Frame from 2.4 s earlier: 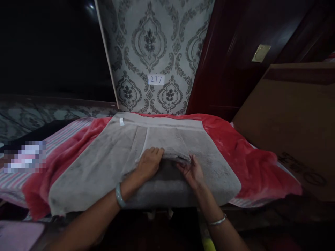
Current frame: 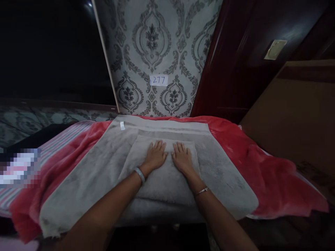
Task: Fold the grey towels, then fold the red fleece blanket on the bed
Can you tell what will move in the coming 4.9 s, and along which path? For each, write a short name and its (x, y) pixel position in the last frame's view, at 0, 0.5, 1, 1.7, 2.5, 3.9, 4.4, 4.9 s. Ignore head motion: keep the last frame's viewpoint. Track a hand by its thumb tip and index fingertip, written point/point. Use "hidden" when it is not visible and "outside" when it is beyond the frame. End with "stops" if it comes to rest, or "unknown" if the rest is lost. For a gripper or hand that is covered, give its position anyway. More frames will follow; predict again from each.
small folded grey towel: (163, 167) (163, 167) (163, 167) (163, 167) (163, 167) (162, 169) (163, 158) (162, 175)
left hand: (166, 152)/(166, 143) (155, 147)/(152, 140) (150, 150)/(146, 143) (141, 174)/(139, 160) (156, 148)/(155, 141) (134, 153)/(134, 155) (140, 134)/(137, 130) unknown
right hand: (173, 151)/(174, 143) (173, 153)/(174, 145) (175, 154)/(175, 146) (172, 173)/(172, 161) (172, 149)/(174, 142) (191, 160)/(188, 159) (201, 155)/(199, 152) (186, 185)/(185, 179)

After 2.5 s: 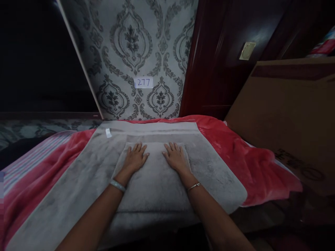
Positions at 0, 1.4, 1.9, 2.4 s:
small folded grey towel: (155, 174) (153, 176) (153, 166) (153, 184)
left hand: (147, 155)/(146, 147) (123, 164)/(123, 166) (127, 143)/(124, 138) unknown
right hand: (164, 153)/(165, 146) (183, 163)/(180, 162) (191, 158)/(189, 154) (180, 191)/(178, 184)

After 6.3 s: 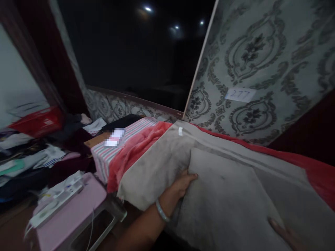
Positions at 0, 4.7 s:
small folded grey towel: (225, 202) (214, 190)
right hand: (267, 218)/(265, 207) (261, 194)/(258, 194)

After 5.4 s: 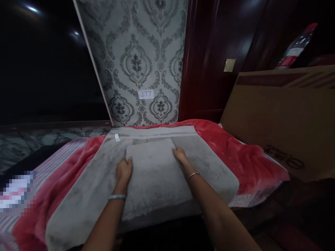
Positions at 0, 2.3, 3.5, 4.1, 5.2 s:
right hand: (173, 149)/(174, 152) (170, 146)/(173, 147) (171, 146)/(173, 146) (169, 144)/(171, 143) (161, 148)/(162, 142)

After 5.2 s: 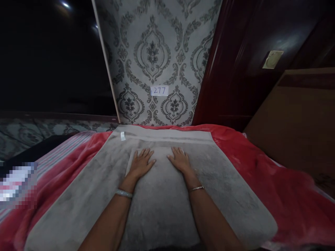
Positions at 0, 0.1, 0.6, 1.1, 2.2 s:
left hand: (153, 162)/(154, 153) (152, 160)/(152, 153) (142, 168)/(141, 158) (125, 210)/(122, 190) (143, 242)/(139, 232)
right hand: (170, 155)/(173, 148) (170, 156)/(173, 150) (178, 166)/(180, 158) (201, 210)/(200, 190) (174, 234)/(174, 221)

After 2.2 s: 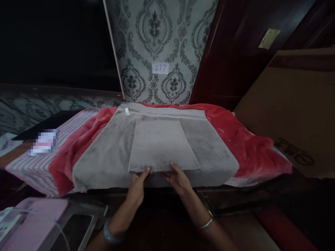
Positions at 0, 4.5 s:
small folded grey towel: (161, 146) outside
left hand: (150, 167)/(146, 166) outside

